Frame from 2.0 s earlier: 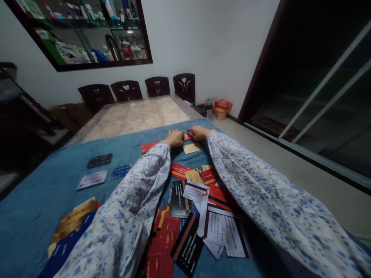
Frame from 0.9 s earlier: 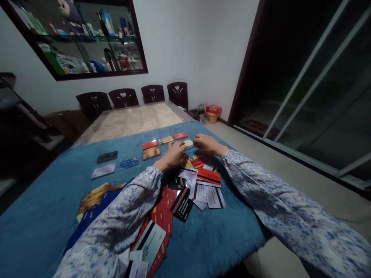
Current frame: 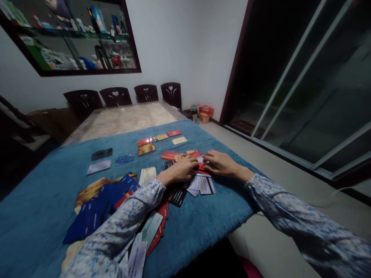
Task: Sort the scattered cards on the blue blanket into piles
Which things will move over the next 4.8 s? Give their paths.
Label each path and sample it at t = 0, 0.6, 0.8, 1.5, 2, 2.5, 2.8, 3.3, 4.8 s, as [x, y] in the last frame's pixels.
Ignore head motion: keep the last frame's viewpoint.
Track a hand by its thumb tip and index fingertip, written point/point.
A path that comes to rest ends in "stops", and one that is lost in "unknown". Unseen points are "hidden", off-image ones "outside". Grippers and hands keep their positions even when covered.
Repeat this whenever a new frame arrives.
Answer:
bunch of red cards: [202, 168] [199, 167] [199, 167] [197, 160] [196, 157] [197, 157] [196, 156] [195, 156] [169, 150]
left hand: [195, 171]/[198, 171] [193, 171]/[195, 172] [193, 170]/[195, 171] [188, 162]/[195, 164] [187, 161]/[197, 152] [185, 161]/[193, 153] [186, 160]/[193, 152] [185, 159]/[193, 151] [164, 155]/[167, 149]
right hand: [204, 166]/[204, 165] [202, 170]/[200, 169] [201, 171]/[200, 168] [204, 161]/[199, 160] [203, 160]/[197, 154] [204, 160]/[196, 153] [202, 161]/[195, 152] [201, 163]/[197, 148] [175, 153]/[171, 148]

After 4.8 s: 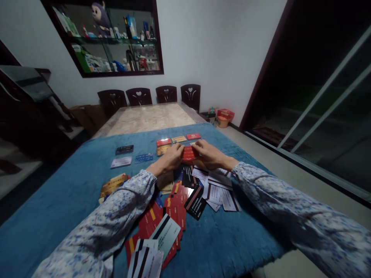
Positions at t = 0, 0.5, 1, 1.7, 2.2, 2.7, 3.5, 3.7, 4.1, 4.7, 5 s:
bunch of red cards: [189, 153] [174, 142] [166, 140] stops
left hand: [182, 157]/[186, 152] [173, 151]/[171, 145] [162, 147]/[162, 144] [157, 147]/[160, 147] [158, 147]/[159, 148] [158, 147]/[160, 147] [168, 148]/[171, 144] [172, 150]/[178, 147] [181, 156]/[186, 153] [203, 172]/[209, 170] [214, 184]/[216, 182]
right hand: [194, 156]/[191, 151] [183, 147]/[178, 144] [173, 141]/[171, 142] [172, 144]/[168, 143] [172, 144]/[168, 144] [171, 144]/[166, 142] [183, 141]/[176, 140] [187, 143]/[180, 142] [197, 148]/[191, 148] [217, 163]/[214, 162] [225, 170]/[221, 169]

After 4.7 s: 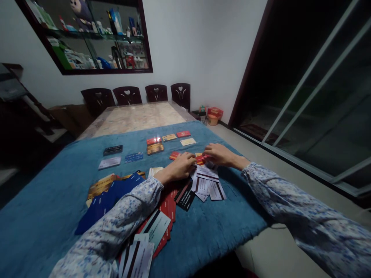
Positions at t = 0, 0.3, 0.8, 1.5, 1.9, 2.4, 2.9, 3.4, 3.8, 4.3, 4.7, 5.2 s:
small bunch of lavender-white cards: [206, 173] [206, 173] [207, 170] [206, 165] [203, 161] [203, 158] [204, 156] [203, 157] [199, 155] [182, 157] [165, 159] [141, 159]
left hand: [192, 168]/[198, 165] [202, 179]/[204, 176] [201, 176]/[201, 176] [199, 166]/[202, 170] [191, 162]/[201, 161] [193, 161]/[200, 155] [191, 160]/[201, 149] [193, 161]/[200, 147] [192, 159]/[197, 152] [174, 162]/[179, 154] [157, 164]/[164, 154] [133, 167]/[140, 156]
right hand: [206, 158]/[203, 158] [213, 164]/[209, 164] [211, 178]/[208, 172] [211, 169]/[207, 168] [210, 161]/[204, 158] [211, 160]/[204, 154] [213, 158]/[205, 150] [208, 163]/[204, 149] [203, 162]/[200, 150] [187, 160]/[184, 153] [171, 161]/[170, 156] [150, 162]/[148, 157]

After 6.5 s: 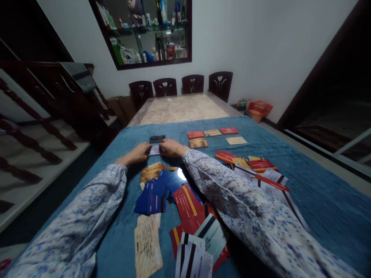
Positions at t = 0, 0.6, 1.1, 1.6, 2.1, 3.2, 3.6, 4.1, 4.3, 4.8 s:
bunch of lavender-white striped cards: [282, 201] [282, 201] [282, 201] [282, 201] [282, 201] [282, 201] [282, 201] [282, 201] [282, 201] [293, 204]
left hand: [147, 156]/[152, 152] [147, 156]/[152, 150] [146, 156]/[151, 153] [145, 157]/[153, 151] [145, 157]/[153, 150] [176, 152]/[185, 144] [201, 160]/[214, 152] [226, 168]/[238, 163] [238, 171]/[248, 168] [279, 222]/[292, 204]
right hand: [161, 154]/[161, 150] [162, 153]/[160, 151] [162, 153]/[161, 152] [163, 153]/[160, 151] [163, 152]/[161, 150] [194, 150]/[188, 147] [221, 154]/[216, 150] [260, 161]/[254, 158] [268, 167]/[261, 163] [269, 168]/[263, 165]

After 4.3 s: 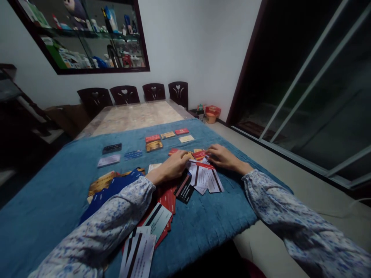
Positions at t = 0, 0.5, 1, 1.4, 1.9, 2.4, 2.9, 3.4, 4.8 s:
bunch of lavender-white striped cards: [207, 178] [211, 178] [201, 167] [192, 164] [182, 162] [178, 160] [177, 160] [177, 158] [179, 155]
left hand: [186, 165]/[193, 161] [210, 195]/[219, 180] [198, 178]/[205, 166] [185, 168]/[191, 159] [171, 161]/[179, 160] [181, 167]/[176, 164] [180, 168]/[176, 164] [172, 166]/[174, 170] [169, 158]/[177, 152]
right hand: [207, 157]/[203, 156] [208, 158]/[206, 157] [206, 157]/[202, 157] [197, 158]/[193, 156] [191, 160]/[177, 157] [184, 161]/[181, 159] [183, 161]/[180, 159] [183, 161]/[179, 159] [185, 154]/[179, 150]

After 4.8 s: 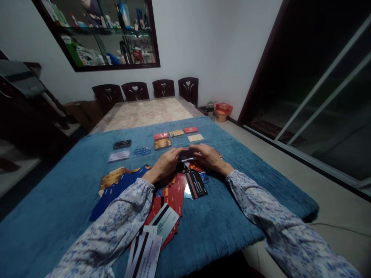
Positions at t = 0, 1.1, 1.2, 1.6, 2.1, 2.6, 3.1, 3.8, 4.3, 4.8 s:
bunch of lavender-white striped cards: [187, 154] [185, 154] [185, 154] [184, 153] [177, 153] [155, 156] [134, 157] [119, 156] stops
left hand: [177, 157]/[185, 151] [176, 158]/[182, 149] [176, 158]/[182, 148] [176, 161]/[180, 150] [168, 161]/[173, 151] [145, 164]/[150, 155] [125, 165]/[130, 157] [110, 166]/[118, 157] [110, 165]/[116, 161] [111, 165]/[117, 162]
right hand: [194, 154]/[187, 149] [194, 156]/[185, 145] [193, 157]/[185, 146] [191, 158]/[185, 146] [184, 158]/[179, 149] [163, 161]/[159, 153] [144, 160]/[143, 154] [128, 160]/[128, 157] [129, 160]/[128, 158] [128, 160]/[125, 159]

